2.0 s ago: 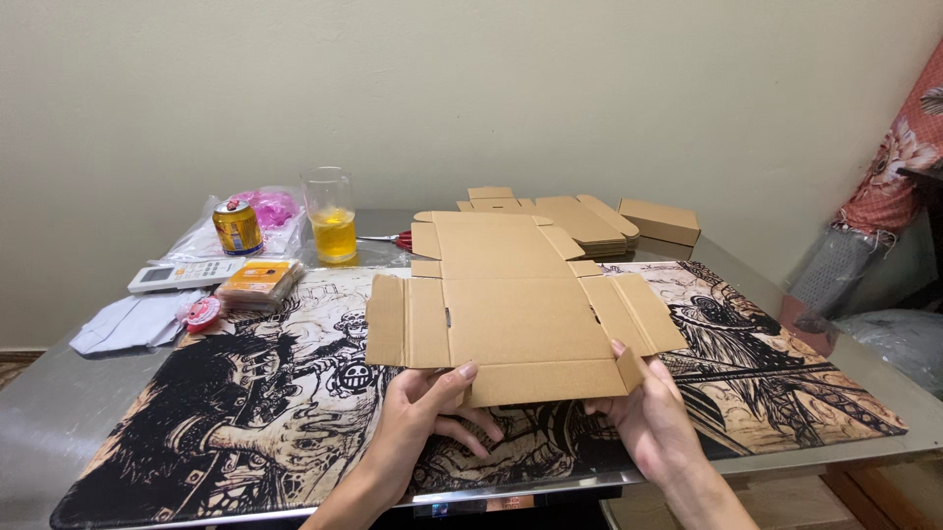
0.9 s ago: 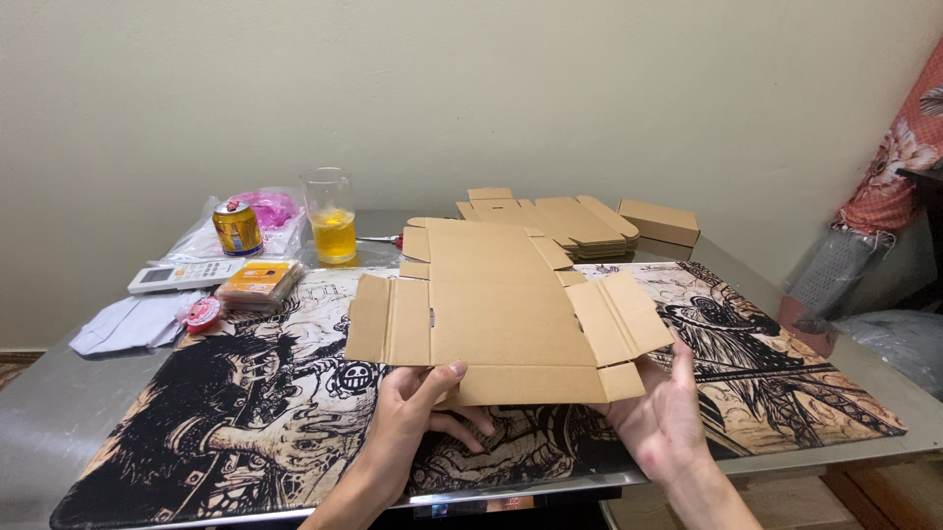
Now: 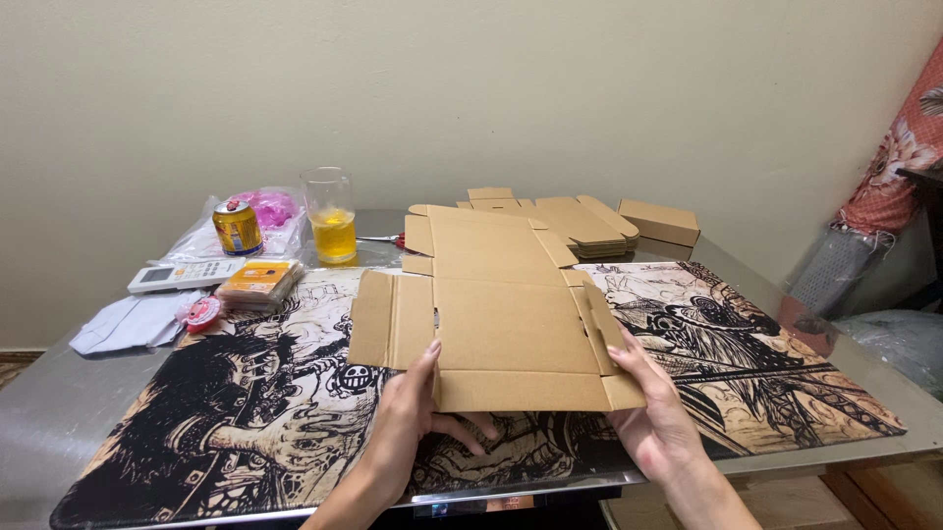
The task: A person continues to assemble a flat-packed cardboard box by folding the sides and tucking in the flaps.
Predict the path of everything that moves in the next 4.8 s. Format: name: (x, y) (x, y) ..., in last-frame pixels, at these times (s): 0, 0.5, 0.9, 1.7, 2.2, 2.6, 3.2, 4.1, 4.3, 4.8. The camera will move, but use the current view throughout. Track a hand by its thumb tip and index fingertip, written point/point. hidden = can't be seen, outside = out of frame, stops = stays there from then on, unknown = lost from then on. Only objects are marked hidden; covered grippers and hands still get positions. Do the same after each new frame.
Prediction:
left hand: (436, 352)/(493, 379) (443, 357)/(483, 393) (441, 359)/(451, 376) (440, 364)/(434, 348) (453, 365)/(454, 379) (391, 338)/(436, 324) (388, 334)/(414, 321) (414, 353)/(441, 351) (411, 352)/(437, 349) (411, 352)/(440, 357)
right hand: (611, 358)/(612, 326) (612, 353)/(612, 324) (633, 348)/(618, 328) (582, 388)/(573, 324) (585, 373)/(596, 337) (611, 355)/(633, 368) (613, 355)/(630, 361) (604, 361)/(610, 342) (607, 357)/(624, 362) (605, 358)/(622, 360)

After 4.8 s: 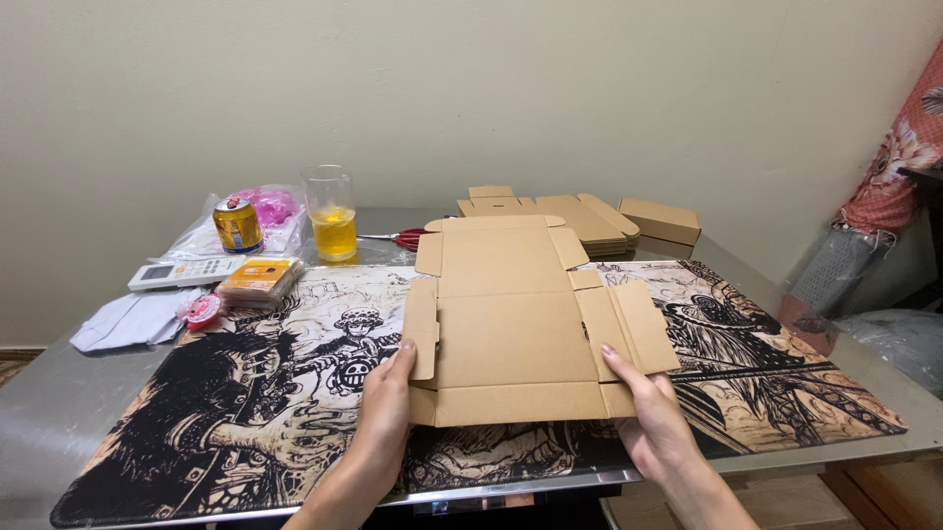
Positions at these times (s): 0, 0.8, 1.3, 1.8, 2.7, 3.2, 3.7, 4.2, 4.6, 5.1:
flat brown cardboard box blank: (510, 308) (504, 312) (511, 315) (509, 319) (504, 309) (525, 296) (538, 316) (556, 332) (551, 343) (538, 355)
left hand: (412, 350)/(440, 355) (474, 368)/(416, 315) (476, 388)/(447, 323) (474, 399)/(442, 321) (482, 372)/(422, 313) (425, 349)/(418, 353) (441, 362)/(447, 347) (460, 377)/(466, 356) (449, 364)/(459, 349) (389, 331)/(433, 351)
right hand: (605, 356)/(623, 359) (602, 360)/(614, 361) (604, 361)/(610, 349) (601, 362)/(603, 352) (598, 365)/(604, 338) (746, 332)/(648, 317) (703, 324)/(652, 327) (686, 323)/(626, 315) (677, 329)/(621, 325) (643, 365)/(607, 329)

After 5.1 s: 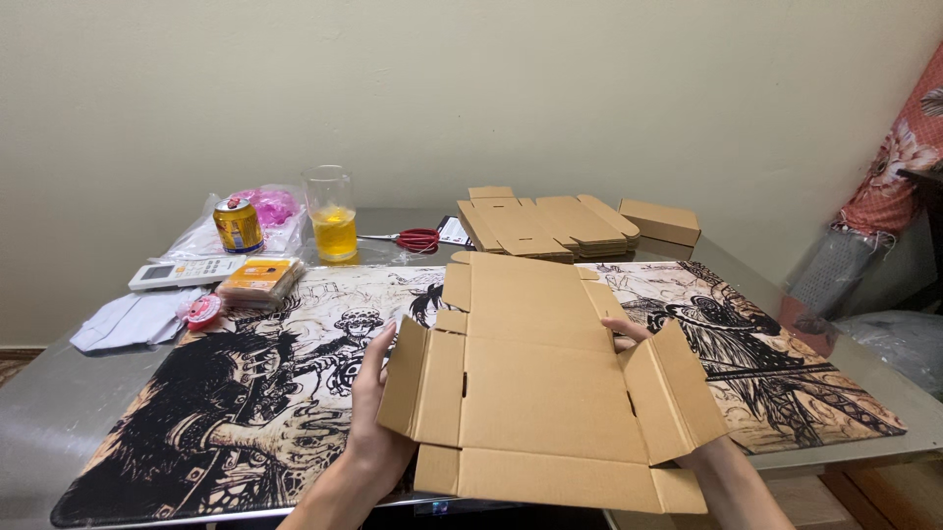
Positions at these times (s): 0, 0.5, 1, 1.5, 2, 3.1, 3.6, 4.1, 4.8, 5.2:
flat brown cardboard box blank: (539, 356) (548, 360) (540, 361) (547, 371) (536, 371) (536, 382) (541, 390) (537, 395) stops
left hand: (391, 332)/(434, 351) (416, 349)/(458, 336) (398, 336)/(458, 329) (428, 351)/(466, 339) (436, 354)/(450, 329) (440, 368)/(464, 340) (449, 373)/(475, 351) (454, 376)/(477, 348) (466, 385)/(480, 355) (466, 387)/(480, 356)
right hand: (644, 366)/(608, 330) (629, 386)/(616, 326) (664, 358)/(631, 379) (665, 334)/(620, 354) (653, 343)/(631, 319) (640, 341)/(609, 317) (645, 336)/(624, 311) (633, 345)/(605, 313) (628, 345)/(601, 327) (628, 346)/(599, 328)

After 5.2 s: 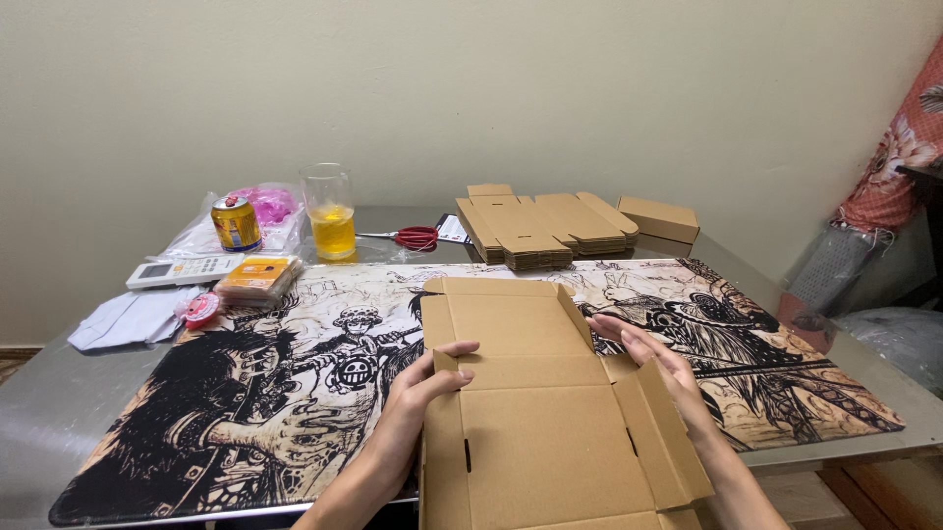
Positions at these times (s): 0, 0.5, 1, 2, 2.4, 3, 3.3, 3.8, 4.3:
flat brown cardboard box blank: (536, 397) (533, 397) (532, 397) (542, 409) (543, 409) (552, 424) (539, 445) (545, 452) (528, 465)
left hand: (466, 384)/(480, 353) (460, 377)/(425, 321) (462, 374)/(446, 324) (457, 375)/(467, 336) (460, 375)/(467, 334) (471, 377)/(481, 348) (467, 368)/(468, 364) (465, 368)/(455, 352) (436, 374)/(437, 338)
right hand: (628, 343)/(598, 325) (627, 343)/(598, 326) (623, 345)/(596, 327) (622, 346)/(594, 335) (623, 346)/(599, 328) (631, 343)/(626, 319) (606, 361)/(605, 313) (616, 354)/(611, 319) (612, 371)/(611, 317)

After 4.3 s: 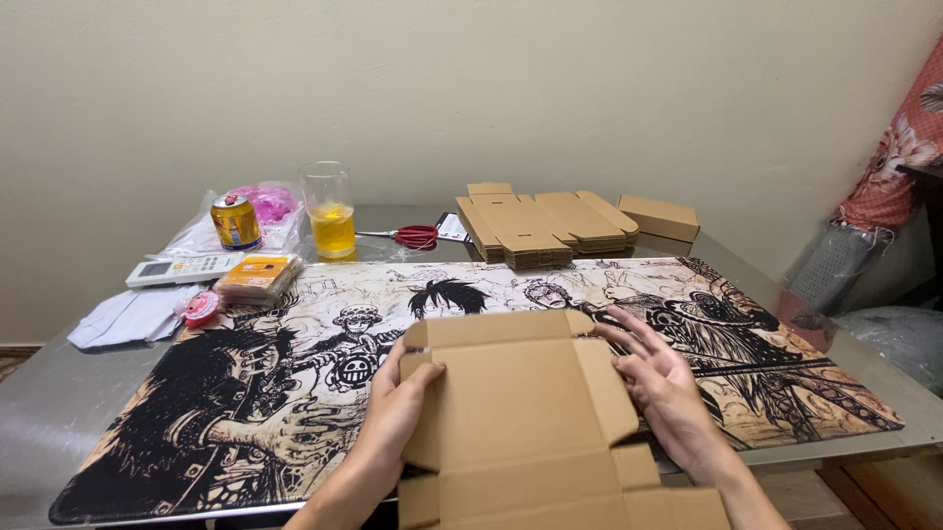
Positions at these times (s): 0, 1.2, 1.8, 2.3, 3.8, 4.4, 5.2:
flat brown cardboard box blank: (528, 464) (527, 471) (520, 390) (507, 372) (542, 381) (547, 384) (502, 350)
left hand: (436, 373)/(437, 337) (445, 377)/(425, 337) (378, 364)/(345, 344) (361, 366)/(335, 357) (472, 368)/(449, 419) (507, 411)/(503, 405) (441, 363)/(426, 351)
right hand: (612, 370)/(612, 316) (588, 386)/(578, 327) (681, 343)/(659, 355) (668, 325)/(636, 337) (624, 356)/(619, 348) (623, 356)/(618, 352) (652, 334)/(622, 318)

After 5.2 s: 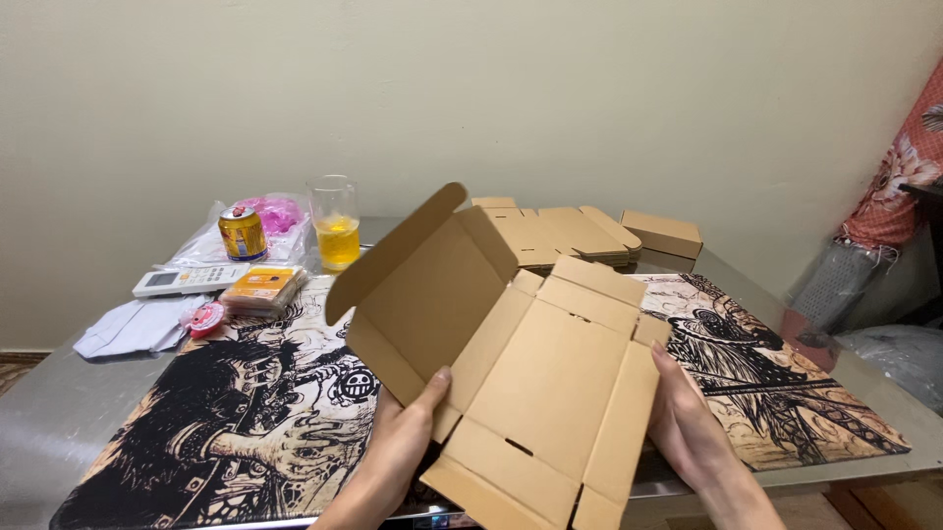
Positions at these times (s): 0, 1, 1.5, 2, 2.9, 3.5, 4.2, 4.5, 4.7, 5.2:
flat brown cardboard box blank: (505, 365) (499, 354) (497, 355) (499, 356) (556, 395) stops
left hand: (445, 378)/(429, 365) (439, 370)/(428, 360) (438, 371)/(434, 362) (440, 374)/(429, 362) (513, 486)/(524, 381) (501, 465)/(522, 379) (484, 465)/(523, 377) stops
right hand: (655, 353)/(625, 335) (661, 378)/(606, 357) (662, 376)/(603, 360) (663, 381)/(609, 358) (617, 389)/(598, 396) (607, 393)/(598, 385) stops

